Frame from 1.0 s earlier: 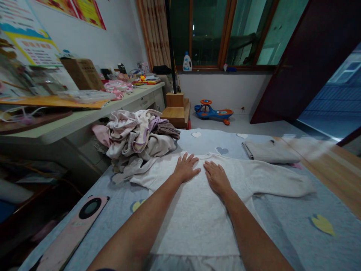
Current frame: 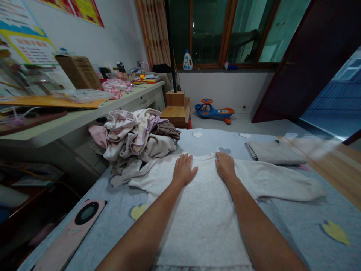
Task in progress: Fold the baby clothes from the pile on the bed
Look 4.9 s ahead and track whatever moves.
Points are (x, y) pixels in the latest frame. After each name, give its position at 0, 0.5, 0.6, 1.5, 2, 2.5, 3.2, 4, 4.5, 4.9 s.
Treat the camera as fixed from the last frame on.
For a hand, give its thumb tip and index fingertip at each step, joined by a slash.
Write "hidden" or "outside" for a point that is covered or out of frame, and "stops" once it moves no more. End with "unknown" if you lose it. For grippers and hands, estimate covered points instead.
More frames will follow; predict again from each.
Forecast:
white long-sleeved baby top with ruffled hem: (203, 209) (203, 207) (203, 207) (210, 208) (212, 206) (212, 205) (211, 208) (200, 206) stops
left hand: (195, 167)/(192, 157) (189, 166)/(192, 163) (189, 166)/(192, 163) (215, 157)/(218, 154) (217, 154)/(213, 153) (216, 154)/(213, 152) (217, 168)/(218, 160) (203, 170)/(200, 159) (186, 169)/(183, 160) (197, 179)/(192, 167)
right hand: (217, 160)/(216, 154) (219, 156)/(218, 156) (219, 155)/(219, 156) (222, 156)/(221, 156) (231, 157)/(229, 156) (220, 160)/(217, 159) (220, 164)/(221, 156) (216, 163)/(221, 156) (211, 163)/(210, 156) (207, 165)/(213, 156)

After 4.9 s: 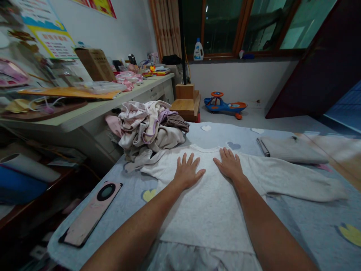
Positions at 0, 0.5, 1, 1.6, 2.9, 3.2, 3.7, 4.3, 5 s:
left hand: (205, 171)/(199, 159) (202, 169)/(199, 161) (199, 172)/(201, 166) (171, 200)/(172, 182) (263, 202)/(266, 192) (267, 206)/(265, 190) (251, 228)/(254, 221) outside/(182, 263) (187, 190)/(189, 189)
right hand: (215, 159)/(221, 150) (215, 162)/(218, 154) (222, 183)/(225, 171) (218, 189)/(221, 176) (274, 224)/(275, 208) (282, 241)/(271, 223) (279, 258)/(268, 240) outside/(236, 263) (249, 234)/(243, 231)

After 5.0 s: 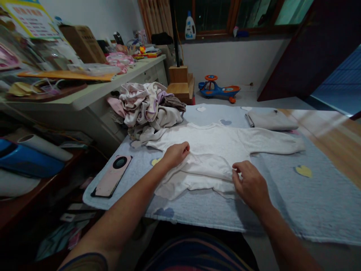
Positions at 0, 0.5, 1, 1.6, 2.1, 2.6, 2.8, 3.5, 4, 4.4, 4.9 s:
left hand: (188, 153)/(189, 153) (190, 192)/(191, 185) (178, 182)/(188, 177) (186, 183)/(188, 172) (180, 187)/(187, 186) (180, 196)/(189, 189) (191, 192)/(201, 186) (174, 203)/(187, 199) (185, 191)/(185, 194) (170, 174)/(172, 169) (165, 178)/(163, 169)
right hand: (232, 172)/(229, 172) (224, 188)/(218, 188) (218, 179)/(218, 176) (217, 178)/(210, 174) (223, 189)/(215, 186) (226, 192)/(217, 187) (226, 194)/(218, 188) (238, 202)/(230, 203) (246, 200)/(243, 200) (247, 186)/(246, 181) (244, 180)/(245, 170)

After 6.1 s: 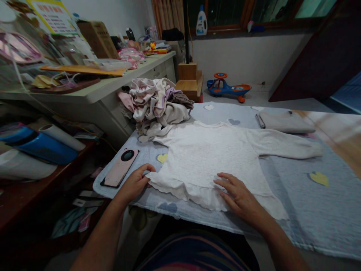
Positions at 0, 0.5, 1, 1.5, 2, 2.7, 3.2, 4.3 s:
left hand: (152, 179)/(155, 175) (149, 187)/(158, 180) (183, 185)/(186, 179) (178, 181)/(183, 180) (177, 186)/(183, 181) (178, 183)/(183, 178) (178, 184)/(184, 173) (189, 183)/(196, 176)
right hand: (224, 193)/(215, 183) (211, 188)/(208, 185) (208, 177)/(207, 181) (208, 179)/(210, 187) (206, 151)/(205, 143) (195, 158)/(196, 156) (196, 151)/(198, 151) (218, 165)/(218, 160)

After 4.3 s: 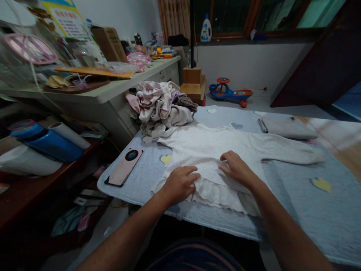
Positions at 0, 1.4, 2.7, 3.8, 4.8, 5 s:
left hand: (192, 185)/(199, 178) (238, 196)/(243, 192) (211, 191)/(211, 180) (218, 172)/(222, 166) (221, 173)/(225, 160) (221, 173)/(225, 160)
right hand: (221, 167)/(221, 162) (250, 170)/(249, 170) (231, 161)/(228, 154) (231, 128)/(232, 130) (244, 128)/(244, 130) (245, 128)/(244, 129)

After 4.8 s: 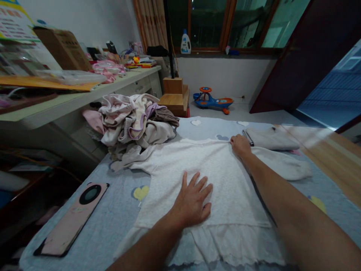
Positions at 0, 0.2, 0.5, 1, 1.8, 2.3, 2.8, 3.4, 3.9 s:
left hand: (211, 206)/(214, 187) (211, 206)/(214, 186) (211, 205)/(213, 186) (202, 187)/(195, 169) (183, 151)/(178, 144) (188, 147)/(185, 139) (198, 154)/(197, 146) (184, 156)/(181, 148) (185, 164)/(185, 156)
right hand: (230, 142)/(231, 143) (231, 142)/(230, 142) (216, 155)/(219, 147) (203, 153)/(205, 146) (200, 156)/(205, 146) (204, 155)/(208, 146) (207, 153)/(210, 145) (211, 152)/(213, 143) (209, 153)/(213, 145)

